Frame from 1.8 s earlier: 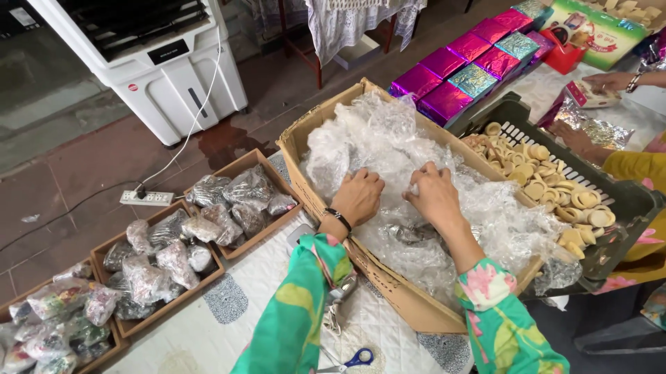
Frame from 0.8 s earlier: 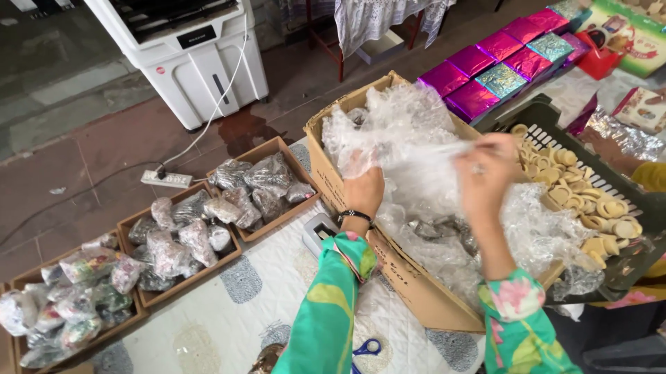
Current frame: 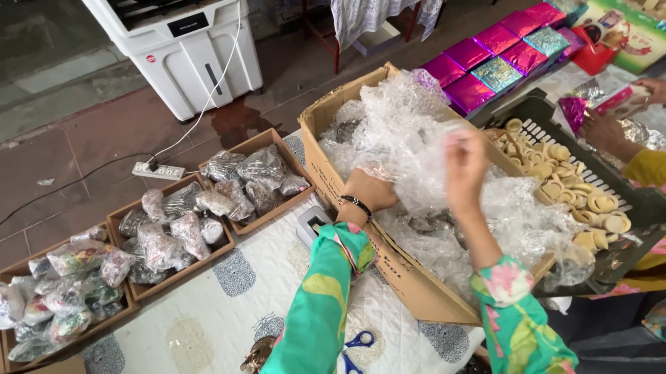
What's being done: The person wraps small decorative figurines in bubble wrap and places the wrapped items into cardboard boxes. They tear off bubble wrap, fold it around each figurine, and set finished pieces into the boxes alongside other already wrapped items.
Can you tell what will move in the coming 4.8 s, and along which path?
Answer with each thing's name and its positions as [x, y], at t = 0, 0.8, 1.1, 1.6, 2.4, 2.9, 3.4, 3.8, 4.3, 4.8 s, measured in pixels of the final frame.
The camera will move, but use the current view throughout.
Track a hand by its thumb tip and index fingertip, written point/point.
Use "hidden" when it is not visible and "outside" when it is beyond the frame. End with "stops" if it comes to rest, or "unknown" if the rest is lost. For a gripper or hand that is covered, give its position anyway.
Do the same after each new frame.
clear bubble wrap sheet: [421, 166] [402, 166] [491, 184] [491, 146] [411, 144] [449, 153] [383, 153] [231, 323] outside outside
tangled bunch of bubble wrap: [395, 135] [405, 137] [408, 141] [404, 143] [399, 152] stops
left hand: [399, 188]/[394, 173] [387, 178]/[382, 172] [385, 175]/[379, 169] [381, 186]/[389, 176] [392, 170]/[378, 154] [377, 156]/[370, 157] [351, 178]/[348, 170] [228, 286]/[236, 273] outside outside
right hand: [460, 138]/[459, 138] [414, 188]/[412, 188] [587, 161]/[579, 157] [514, 141]/[533, 108] [441, 152]/[426, 138] [447, 163]/[467, 124] [393, 188]/[408, 132] [398, 186]/[393, 173] [383, 182]/[389, 179] [381, 197]/[385, 193]

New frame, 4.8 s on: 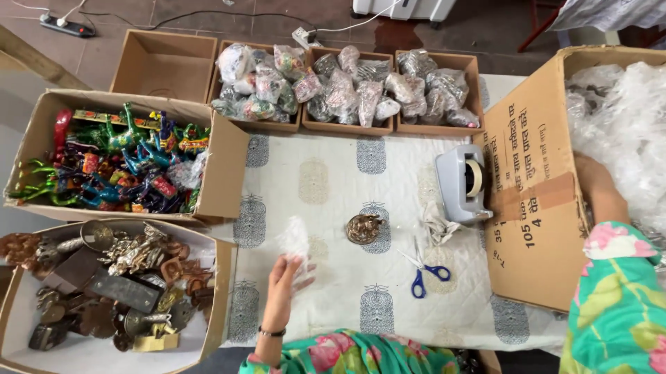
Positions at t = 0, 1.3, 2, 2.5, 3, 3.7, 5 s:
clear bubble wrap sheet: [297, 260] [427, 227] [471, 254] hidden hidden hidden hidden
clear bubble wrap sheet: hidden outside outside [517, 204] [483, 222] hidden hidden
tangled bunch of bubble wrap: [635, 130] [635, 130] [635, 130] [635, 130] [645, 145] [607, 127] [628, 153]
left hand: [295, 264]/[297, 262] [393, 212]/[393, 195] unknown
right hand: [558, 165]/[560, 165] outside outside [599, 175]/[594, 147] outside [580, 186]/[573, 177] [606, 198]/[584, 181]

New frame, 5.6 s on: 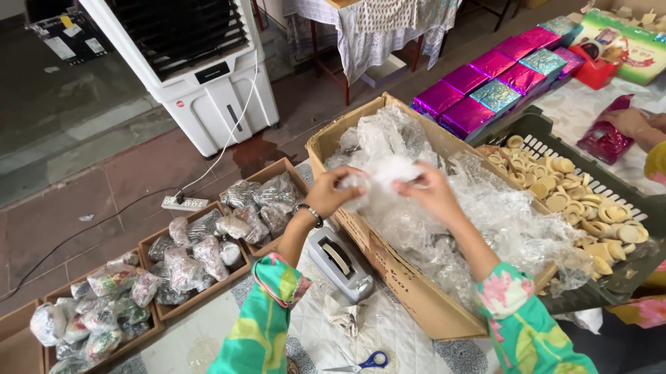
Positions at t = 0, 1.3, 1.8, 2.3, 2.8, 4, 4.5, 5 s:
tangled bunch of bubble wrap: [390, 187] [405, 181] [418, 187] [414, 187] [428, 183] [382, 171] [388, 178] [401, 173]
left hand: [364, 193]/[361, 175] [366, 176]/[365, 172] [360, 176]/[369, 174] [376, 186]/[378, 199] [368, 185]/[369, 188] [345, 169]/[347, 167] [335, 167]/[335, 169] [370, 195]/[368, 189]
right hand: [394, 189]/[395, 173] [472, 142]/[448, 162] [478, 147]/[482, 145] [421, 173]/[431, 154] [488, 160]/[479, 144] [394, 206]/[393, 197] [394, 256]/[370, 238] [378, 232]/[373, 228]

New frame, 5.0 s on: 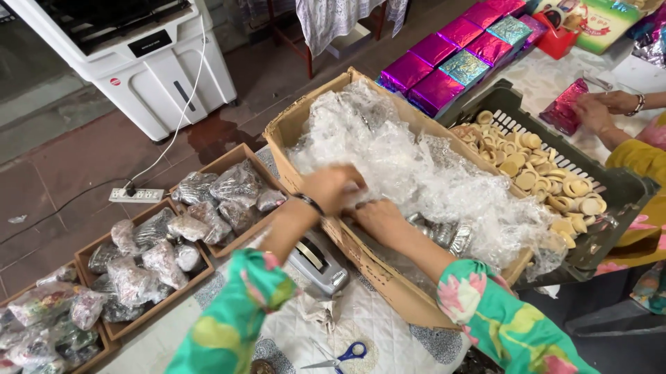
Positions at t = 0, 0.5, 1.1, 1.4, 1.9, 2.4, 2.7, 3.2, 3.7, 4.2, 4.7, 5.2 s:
clear bubble wrap sheet: hidden hidden hidden hidden hidden [395, 173] [414, 175] [383, 192] [413, 156] [492, 137] [474, 141] [472, 155]
tangled bunch of bubble wrap: [380, 161] [377, 163] [376, 179] [365, 158] [360, 168] [353, 160] [361, 155] [358, 159] [357, 169] [375, 176] [374, 171] [374, 171]
left hand: [348, 186]/[345, 180] [333, 184]/[342, 174] [344, 178]/[347, 166] [387, 200]/[364, 185] [304, 172]/[304, 170] [380, 205]/[366, 190] [361, 194]/[357, 189] [361, 192]/[362, 192] [380, 205]/[364, 194] [379, 229]/[376, 221] [412, 226]/[402, 227] outside/[297, 370]
right hand: [356, 222]/[351, 218] [362, 219]/[358, 213] [395, 173]/[406, 163] [384, 177]/[397, 158] [413, 148]/[413, 145] [432, 143]/[404, 150] [467, 133]/[446, 137] [401, 194]/[393, 171] [438, 152]/[435, 140] [509, 124]/[506, 114] [508, 129]/[501, 121] [498, 159]/[496, 149]

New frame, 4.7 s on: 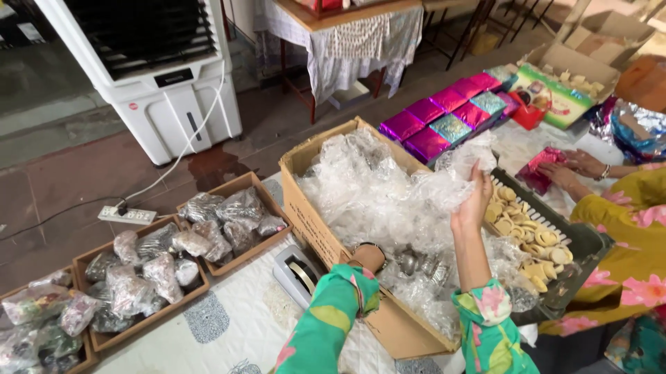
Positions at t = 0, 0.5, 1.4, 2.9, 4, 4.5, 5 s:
clear bubble wrap sheet: [453, 177] [451, 187] outside outside outside outside outside
left hand: [397, 248]/[389, 249] outside/[285, 373] outside outside outside outside outside
right hand: [480, 168]/[475, 162] [472, 191]/[470, 183] outside outside outside outside outside

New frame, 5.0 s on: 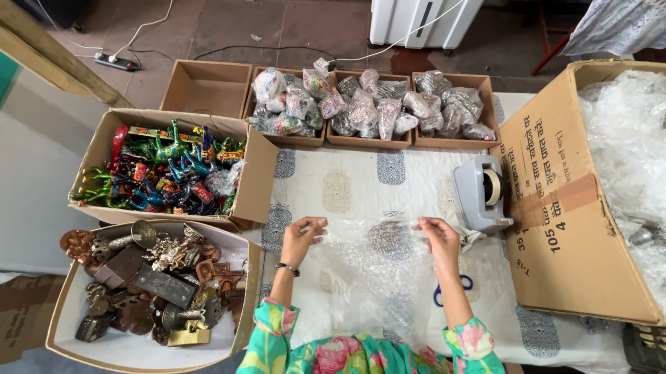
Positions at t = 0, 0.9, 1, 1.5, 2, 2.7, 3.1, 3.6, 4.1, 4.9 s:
clear bubble wrap sheet: [369, 268] [356, 272] [362, 274] [372, 277] [374, 281] [381, 269] [380, 271] [379, 270] [379, 266] [367, 259]
left hand: [322, 223]/[325, 221] [329, 223]/[327, 223] [330, 223]/[327, 221] [374, 223]/[372, 221] [368, 220]/[366, 220] [377, 246]/[367, 243] [373, 246]/[369, 243] [372, 245]/[367, 242] [369, 245]/[364, 246] [353, 264]/[334, 240]
right hand: [424, 220]/[422, 219] [386, 226]/[382, 226] [390, 221]/[387, 225] [382, 229]/[379, 230] [382, 237]/[379, 234] [380, 241]/[384, 222] [380, 240]/[383, 222] [380, 241]/[382, 225] [378, 244]/[382, 228] [387, 244]/[391, 230]

